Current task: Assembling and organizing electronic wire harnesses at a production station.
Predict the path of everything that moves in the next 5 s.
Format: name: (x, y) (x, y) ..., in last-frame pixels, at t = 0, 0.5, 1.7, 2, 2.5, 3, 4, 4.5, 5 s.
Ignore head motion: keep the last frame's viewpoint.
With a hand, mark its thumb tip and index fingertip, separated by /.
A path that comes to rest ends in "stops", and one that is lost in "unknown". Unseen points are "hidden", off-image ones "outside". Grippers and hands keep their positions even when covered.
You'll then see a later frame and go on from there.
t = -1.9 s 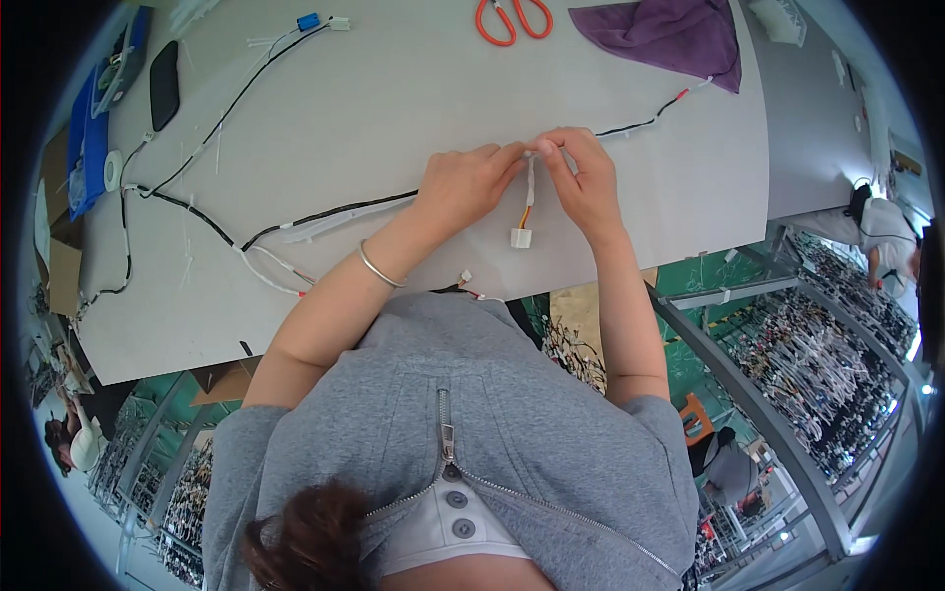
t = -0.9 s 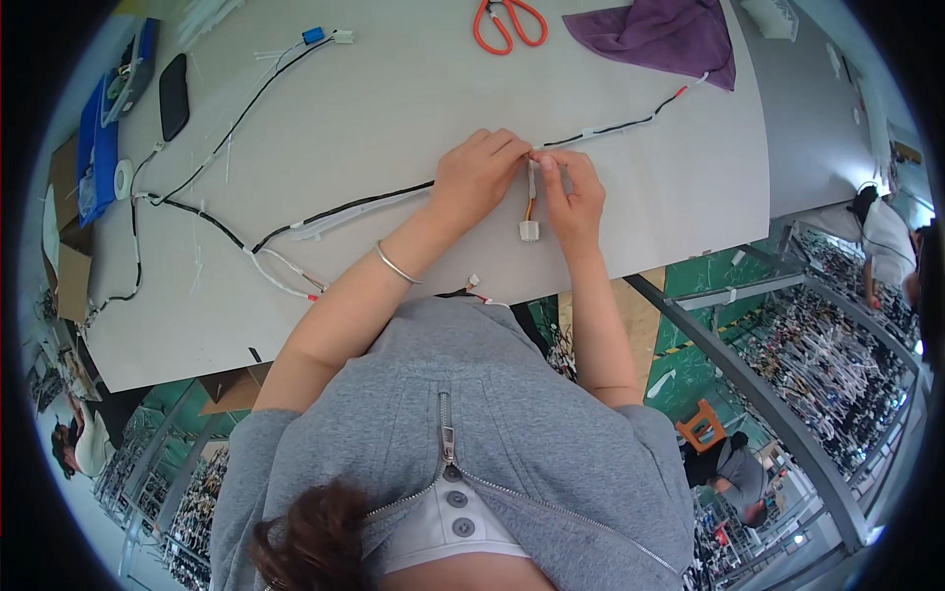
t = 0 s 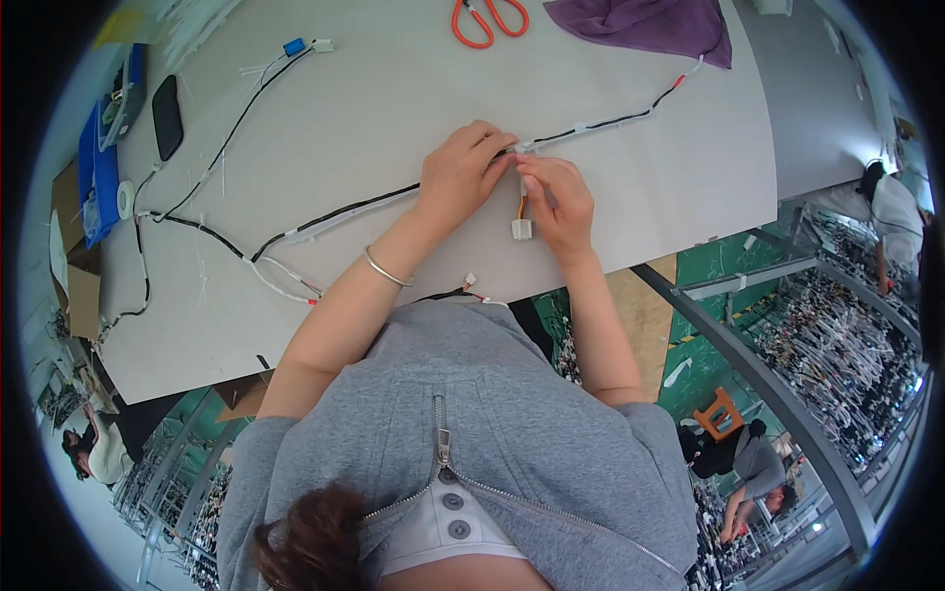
black branched wire harness: (357, 204) (358, 205) (358, 203) (353, 211) (369, 221) (362, 225) (345, 235) (337, 229) (321, 241)
red-handled scissors: (486, 10) (486, 10) (481, 9) (460, 0) stops
white zip tie: (518, 154) (519, 155) (553, 153) stops
left hand: (507, 158)/(511, 143) (502, 160)/(512, 143) (425, 194)/(417, 190) (427, 197)/(421, 200) (441, 203)/(430, 200) (411, 199)/(422, 205) (354, 230)/(363, 245) (344, 233)/(350, 249) (321, 248)/(333, 251)
right hand: (525, 174)/(525, 167) (525, 171)/(525, 166) (496, 24)/(505, 6) (457, 216)/(458, 230) (454, 175)/(447, 178) (459, 173)/(454, 182) (393, 212)/(394, 221) (385, 209)/(380, 208) (364, 211)/(365, 209)

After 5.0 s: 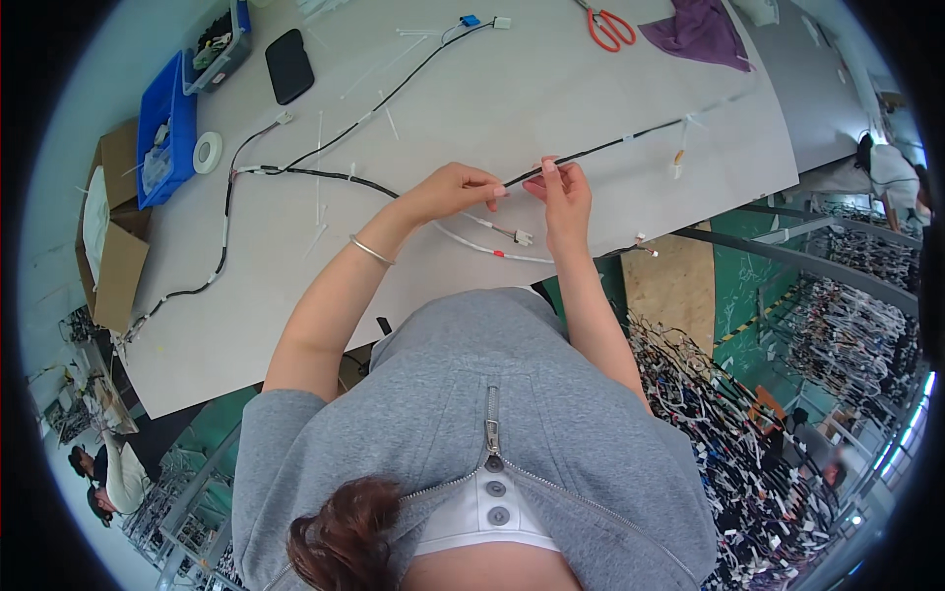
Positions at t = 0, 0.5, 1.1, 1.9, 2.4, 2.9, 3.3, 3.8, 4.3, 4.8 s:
white zip tie: hidden hidden (415, 109) (499, 200) (494, 192) (500, 188) (496, 187) (508, 181) (495, 177) (497, 178)
left hand: (506, 190)/(504, 201) (491, 195)/(498, 205) (496, 196)/(499, 195) (487, 194)/(496, 194) (489, 195)/(500, 192) (493, 195)/(501, 189) (490, 201)/(498, 196) (503, 201)/(502, 189) (498, 196)/(496, 185) (495, 201)/(491, 188)
right hand: (551, 160)/(542, 162) (556, 160)/(547, 165) (413, 121)/(425, 114) (511, 217)/(512, 210) (497, 202)/(496, 188) (497, 182)/(503, 178) (495, 178)/(496, 179) (508, 167)/(513, 169) (491, 167)/(496, 166) (489, 163)/(493, 165)

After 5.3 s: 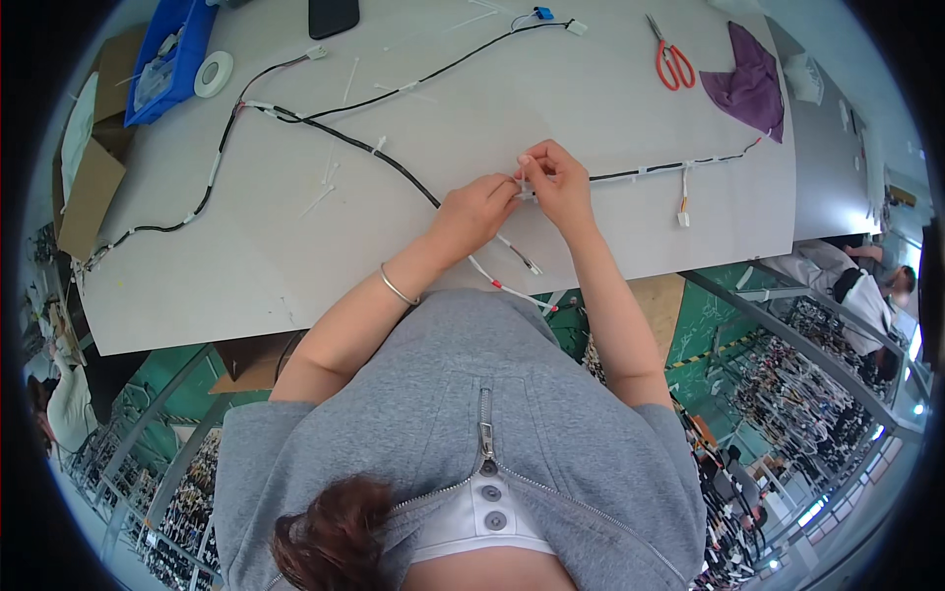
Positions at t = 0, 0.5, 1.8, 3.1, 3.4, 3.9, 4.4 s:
black branched wire harness: (524, 189) (524, 185) (538, 186) (563, 183) stops
red-handled scissors: (670, 56) (670, 56) (662, 168) (642, 179) (653, 186) (638, 185) (645, 188)
left hand: (515, 205)/(516, 192) (514, 197)/(517, 186) (541, 197)/(542, 189) (554, 195)/(563, 185) stops
right hand: (526, 161)/(528, 166) (524, 164)/(525, 166) (653, 176)/(634, 149) (637, 198)/(618, 182) (651, 198)/(631, 180) (636, 190)/(611, 176) (645, 194)/(623, 177)

